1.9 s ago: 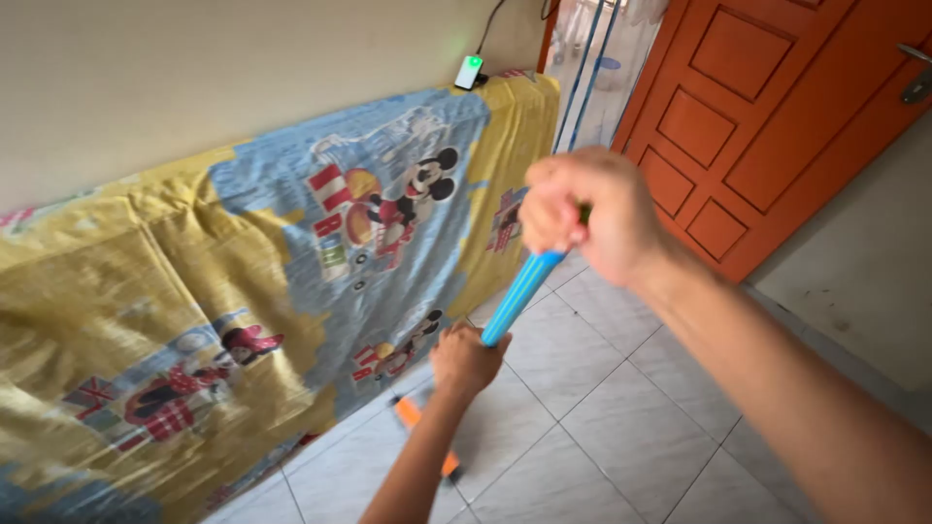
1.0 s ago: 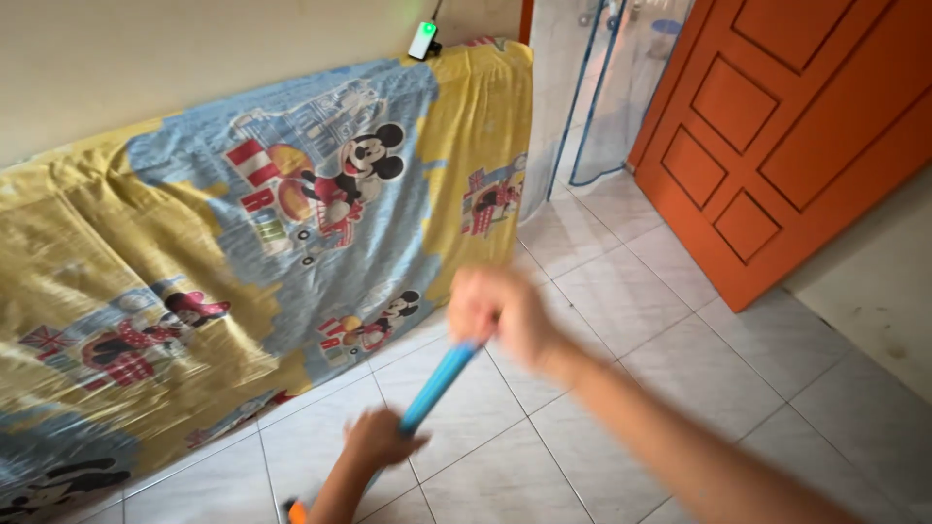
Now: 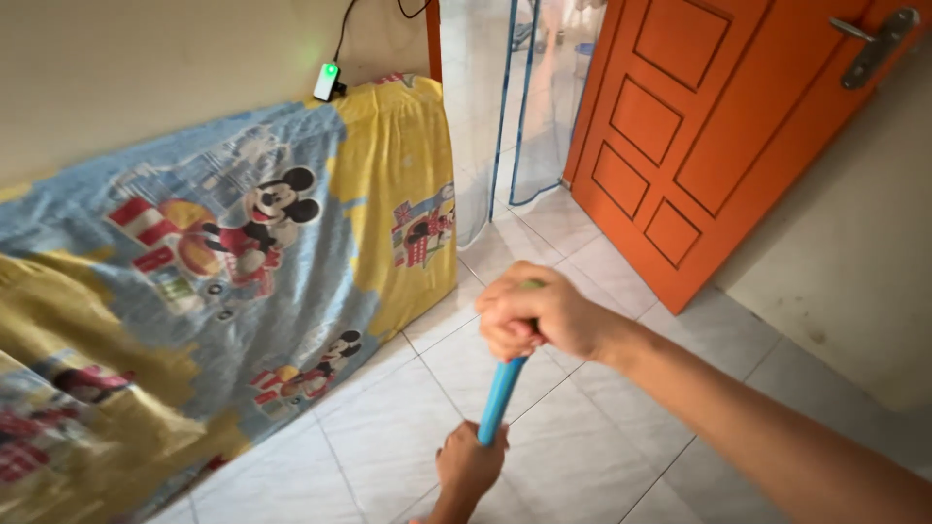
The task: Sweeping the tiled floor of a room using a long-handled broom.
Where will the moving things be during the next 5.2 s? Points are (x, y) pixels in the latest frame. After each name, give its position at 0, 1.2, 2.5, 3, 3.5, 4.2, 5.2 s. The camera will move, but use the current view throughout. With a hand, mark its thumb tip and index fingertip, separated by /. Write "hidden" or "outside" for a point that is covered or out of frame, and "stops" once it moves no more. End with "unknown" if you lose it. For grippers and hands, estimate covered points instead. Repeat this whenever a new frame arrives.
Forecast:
blue-handled broom with orange head: (489, 426) (449, 249) (462, 230) (464, 239) (535, 220) (601, 255) (731, 181)
left hand: (507, 426)/(496, 449) (460, 279)/(442, 294) (479, 257)/(468, 261) (470, 289)/(460, 301) (529, 247)/(514, 250) (583, 264)/(564, 275) (688, 203)/(672, 216)
right hand: (493, 317)/(539, 325) (472, 78)/(499, 99) (466, 164)/(475, 172) (504, 116)/(523, 131) (548, 181)/(565, 181) (656, 223)/(657, 217) (806, 88)/(821, 87)

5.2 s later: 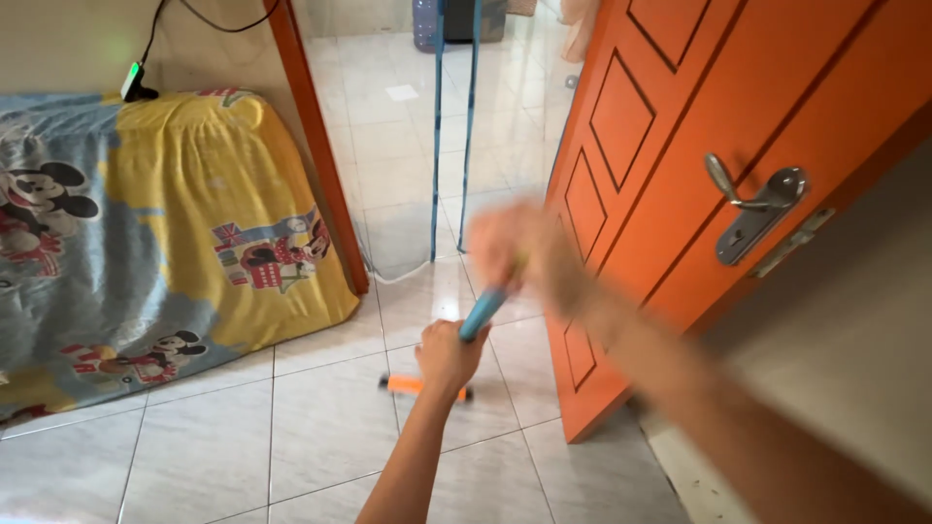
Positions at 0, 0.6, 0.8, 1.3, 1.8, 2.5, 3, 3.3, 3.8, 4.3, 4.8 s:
blue-handled broom with orange head: (472, 326) (538, 339) (607, 287) (563, 347) (596, 283) (537, 192) (556, 165) (539, 149) (477, 176) (509, 135) (528, 146)
left hand: (489, 328)/(473, 336) (550, 351)/(536, 352) (598, 302)/(571, 326) (550, 359)/(540, 365) (590, 302)/(576, 311) (547, 220)/(539, 215) (555, 202)/(555, 204) (544, 172)/(538, 173) (481, 204)/(478, 208) (517, 165)/(509, 179) (534, 180)/(530, 177)
right hand: (489, 241)/(499, 246) (565, 339)/(560, 330) (689, 113)/(713, 153) (581, 277)/(600, 291) (640, 112)/(668, 136) (557, 144)/(564, 152) (588, 52)/(600, 69) (581, 79)/(587, 97) (476, 112)/(488, 121) outside/(533, 7) (531, 84)/(545, 95)

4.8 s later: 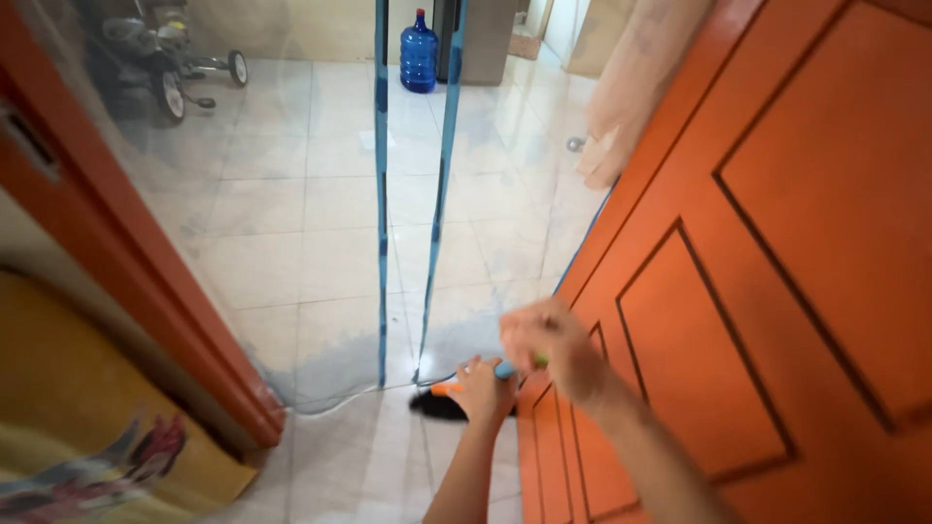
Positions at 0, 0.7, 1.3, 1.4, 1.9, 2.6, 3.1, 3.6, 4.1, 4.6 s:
blue-handled broom with orange head: (501, 371) (485, 337) (350, 452) outside outside (185, 472) (162, 445) (107, 516) (278, 426) (342, 456)
left hand: (508, 377)/(502, 367) (495, 340)/(490, 336) (379, 414)/(374, 430) (311, 465)/(306, 475) (264, 479)/(251, 471) (269, 425)/(261, 451) (238, 422)/(216, 448) (271, 408)/(261, 410) (345, 402)/(330, 389) (389, 432)/(382, 413)
right hand: (512, 341)/(537, 370) (506, 286)/(526, 312) (295, 224)/(362, 247) (202, 277)/(265, 307) outside (18, 506)/(62, 498) (18, 393)/(44, 398) outside (175, 385)/(201, 388) outside/(305, 512)

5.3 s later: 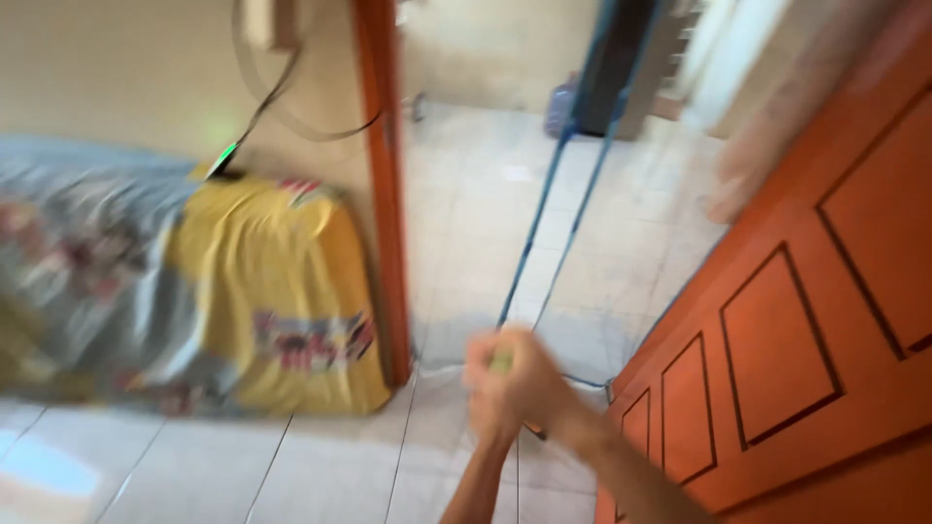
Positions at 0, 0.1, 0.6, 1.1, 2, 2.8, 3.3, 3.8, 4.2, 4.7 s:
blue-handled broom with orange head: (507, 381) (497, 390) outside outside outside outside outside outside outside outside
left hand: (510, 379)/(504, 375) (513, 375)/(500, 376) outside outside outside outside outside outside outside outside
right hand: (476, 377)/(492, 382) (466, 328)/(484, 339) outside outside outside outside unknown

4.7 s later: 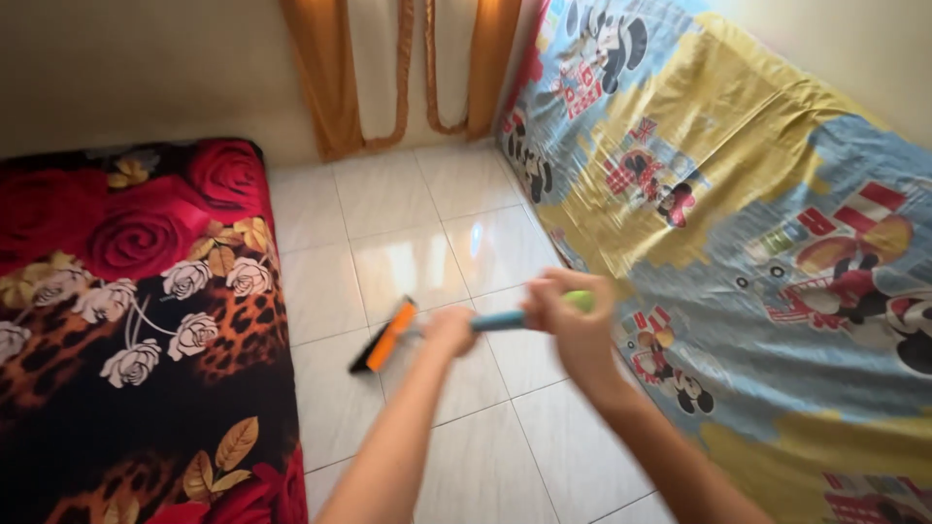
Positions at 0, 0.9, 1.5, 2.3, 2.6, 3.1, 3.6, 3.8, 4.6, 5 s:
blue-handled broom with orange head: (481, 323) (371, 223) (498, 282) (517, 199) (539, 219) (351, 106) (442, 149) (461, 155) (290, 68) (374, 61)
left hand: (480, 334)/(479, 329) (397, 250)/(389, 249) (531, 305)/(515, 310) (540, 238)/(526, 244) (571, 257)/(559, 263) (371, 146)/(364, 144) (469, 193)/(464, 200) (489, 196)/(481, 202) (303, 108)/(302, 106) (385, 111)/(387, 112)
right hand: (543, 281)/(550, 277) (408, 149)/(402, 174) (457, 193)/(462, 197) (543, 90)/(550, 108) (523, 122)/(522, 129) (373, 37)/(365, 55) (460, 45)/(463, 62) (438, 65)/(439, 77) (290, 4)/(296, 13) outside

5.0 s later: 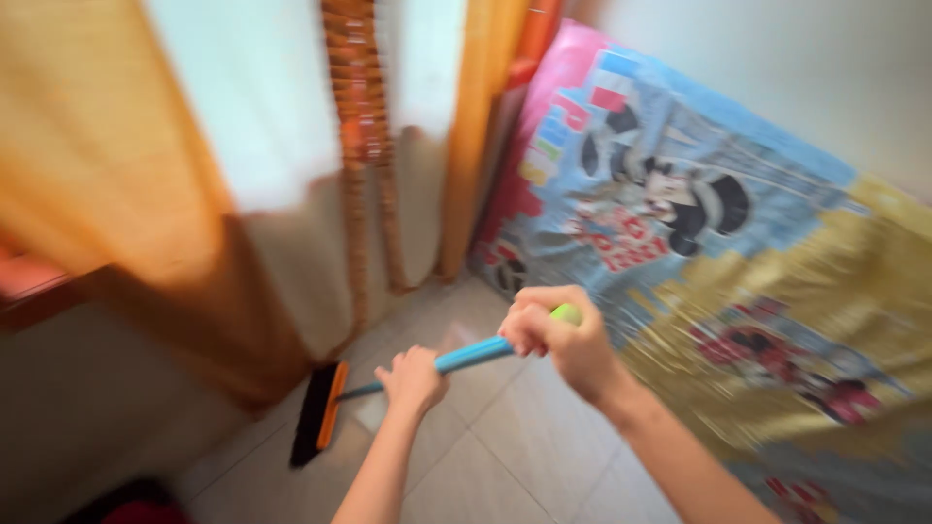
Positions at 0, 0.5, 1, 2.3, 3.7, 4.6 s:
blue-handled broom with orange head: (446, 362) (621, 356) (844, 488) outside outside outside
left hand: (440, 377)/(438, 370) (589, 362)/(591, 357) (835, 517)/(816, 493) outside outside outside
right hand: (522, 315)/(527, 344) (729, 370)/(709, 375) outside outside outside outside

